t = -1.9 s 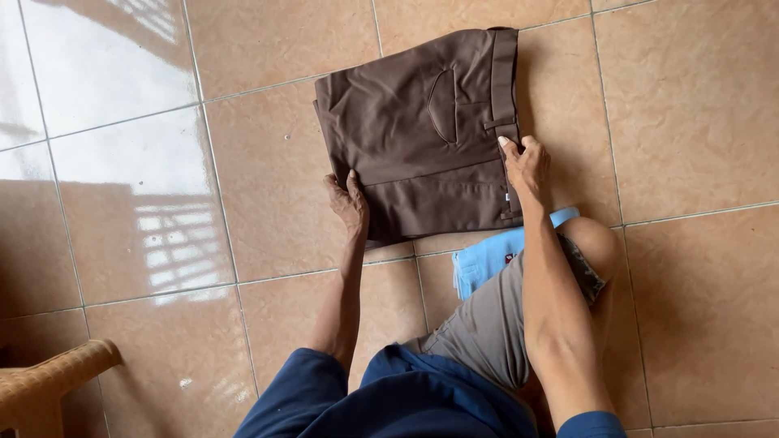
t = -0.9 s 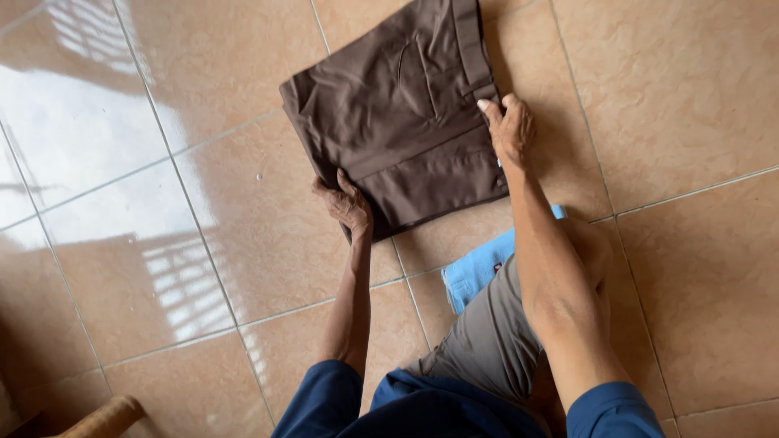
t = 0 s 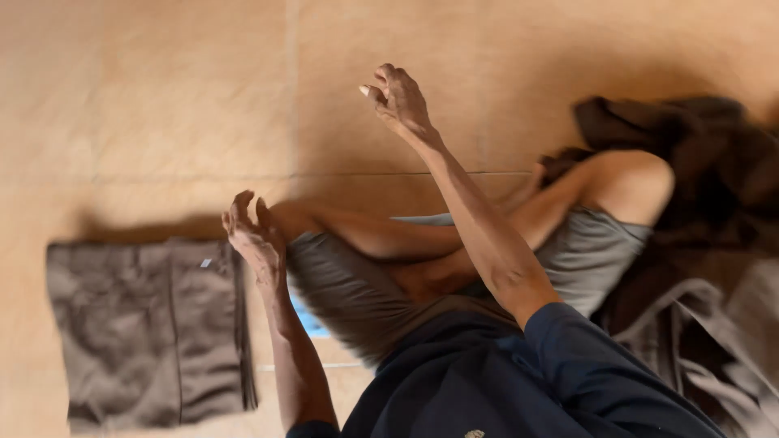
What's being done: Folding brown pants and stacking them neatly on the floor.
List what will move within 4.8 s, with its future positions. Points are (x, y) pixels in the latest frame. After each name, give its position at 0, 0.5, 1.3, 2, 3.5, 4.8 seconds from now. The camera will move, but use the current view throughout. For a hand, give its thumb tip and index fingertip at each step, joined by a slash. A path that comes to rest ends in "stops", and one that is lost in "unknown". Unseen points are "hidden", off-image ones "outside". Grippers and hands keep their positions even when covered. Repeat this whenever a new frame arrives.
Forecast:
brown pants: hidden hidden (720, 355) (654, 263) (418, 167) (387, 124)
left hand: (261, 205)/(256, 195) (645, 137)/(656, 101) (756, 329)/outside (643, 204)/(640, 199) (404, 194)/(348, 174) (441, 217)/(425, 187)
right hand: (368, 88)/(378, 78) (757, 149)/outside (755, 347)/outside (664, 246)/(721, 221) (471, 227)/(478, 174) (423, 145)/(439, 102)

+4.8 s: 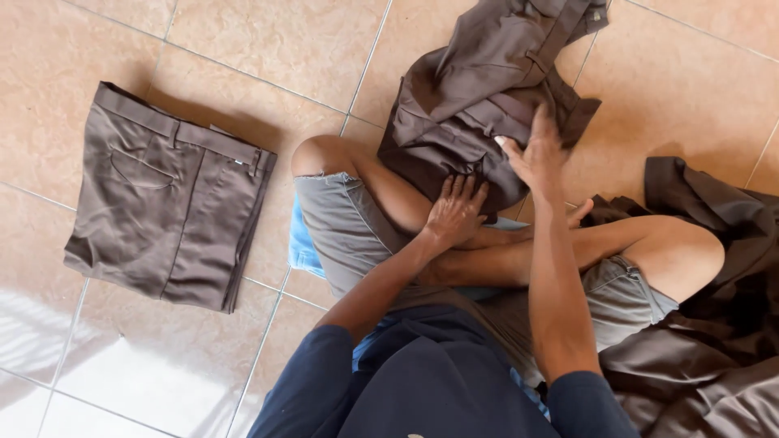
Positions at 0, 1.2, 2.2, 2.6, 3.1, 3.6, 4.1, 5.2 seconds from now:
brown pants: (481, 103) (494, 122) (595, 112) (578, 123) (551, 116) (532, 126) (551, 125) (479, 113)
left hand: (483, 217)/(484, 182) (441, 150)/(436, 137) (529, 60)/outside (485, 180)/(482, 157) (402, 142)/(382, 87) (479, 180)/(480, 139) (506, 176)/(491, 131) (377, 116)/(386, 120)
right hand: (504, 141)/(544, 106) (542, 131)/(549, 131) outside (516, 154)/(547, 121) (628, 134)/(702, 129) (595, 135)/(618, 130) (602, 160)/(615, 165) (555, 210)/(575, 151)

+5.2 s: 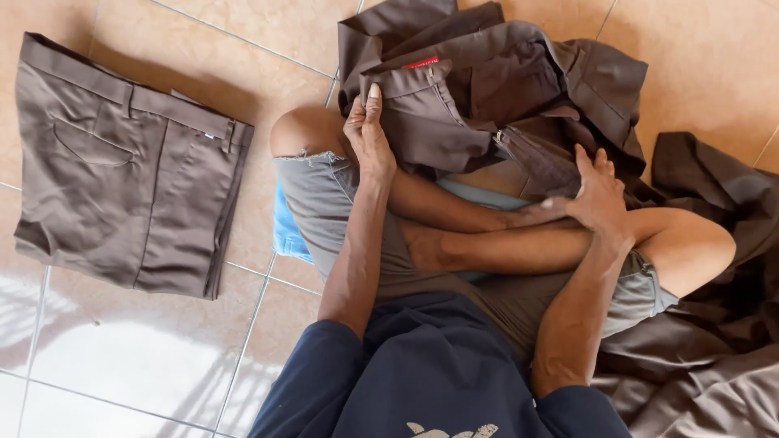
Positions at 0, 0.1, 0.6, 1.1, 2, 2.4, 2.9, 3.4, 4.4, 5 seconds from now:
brown pants: (487, 97) (489, 97) (473, 109) (476, 120) (528, 138) (536, 146) (523, 129) (507, 105) (546, 67) (542, 70)
left hand: (376, 92)/(385, 96) (377, 90)/(387, 93) (342, 61)/(345, 67) (346, 66)/(358, 68) (622, 212)/(648, 193) (612, 200)/(633, 196) (576, 137)/(567, 123) (597, 65)/(592, 54) (351, 70)/(343, 61) (325, 59)/(317, 52)
right hand: (552, 204)/(578, 144) (560, 186)/(583, 145) (521, 241)/(550, 164) (528, 210)/(518, 203) (605, 240)/(612, 225) (615, 241)/(630, 222) (622, 202)/(650, 178) (422, 137)/(418, 114) (624, 190)/(640, 171) (649, 185)/(667, 187)

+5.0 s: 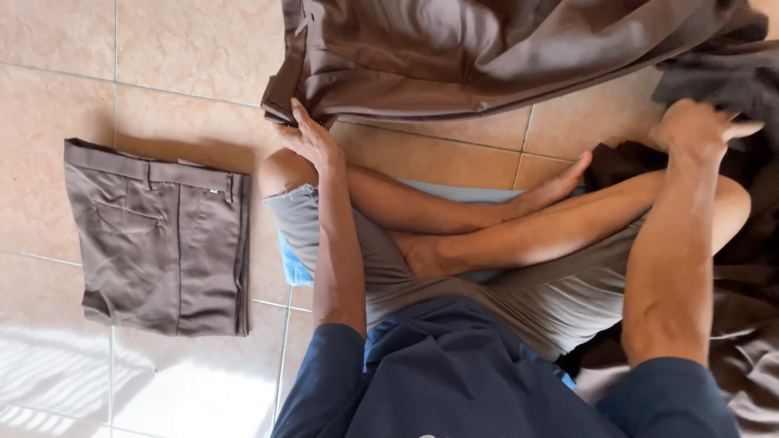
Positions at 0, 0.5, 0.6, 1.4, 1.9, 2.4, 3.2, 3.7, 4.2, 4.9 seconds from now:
brown pants: (499, 51) (479, 44) (481, 57) (500, 57) (395, 88) (434, 55) (436, 70) (383, 47) (379, 55) (400, 76)
left hand: (292, 105)/(286, 100) (292, 102)/(288, 99) (293, 102)/(286, 99) (495, 130)/(498, 92) (295, 51)/(298, 42) (303, 6)/outside (342, 125)/(329, 95) (319, 112)/(312, 78) (329, 126)/(325, 85) (358, 120)/(358, 90)
right hand: (660, 129)/(682, 125) (578, 92)/(572, 83) (552, 128)/(546, 121) (533, 102)/(525, 103) (516, 163)/(530, 137) (681, 63)/(674, 29) (512, 154)/(505, 146) (505, 143)/(519, 147) (543, 153)/(535, 148) (561, 102)/(579, 107)

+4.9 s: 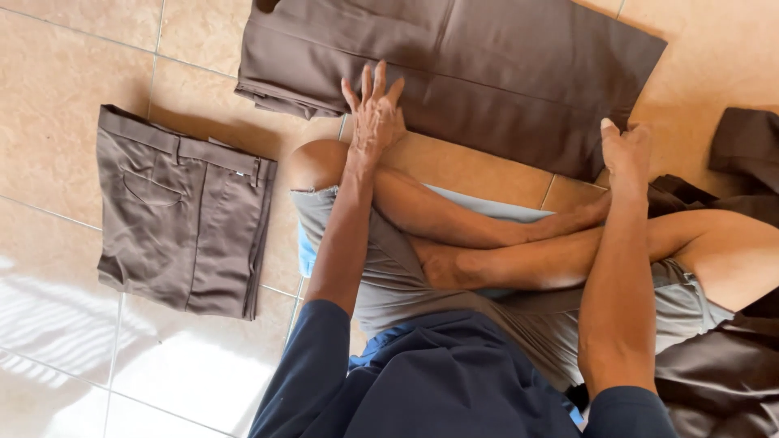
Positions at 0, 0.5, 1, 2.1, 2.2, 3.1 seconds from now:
brown pants: (444, 73) (446, 66) (449, 55) (439, 56) (443, 55) (438, 50)
left hand: (394, 112)/(399, 81) (407, 89)/(389, 54) (415, 96)/(393, 60) (403, 98)/(383, 61) (403, 97)/(384, 60) (396, 85)/(379, 47)
right hand: (609, 122)/(628, 130) (632, 124)/(640, 133) (615, 123)/(630, 126) (606, 122)/(640, 119) (601, 116)/(635, 116) (597, 109)/(614, 114)

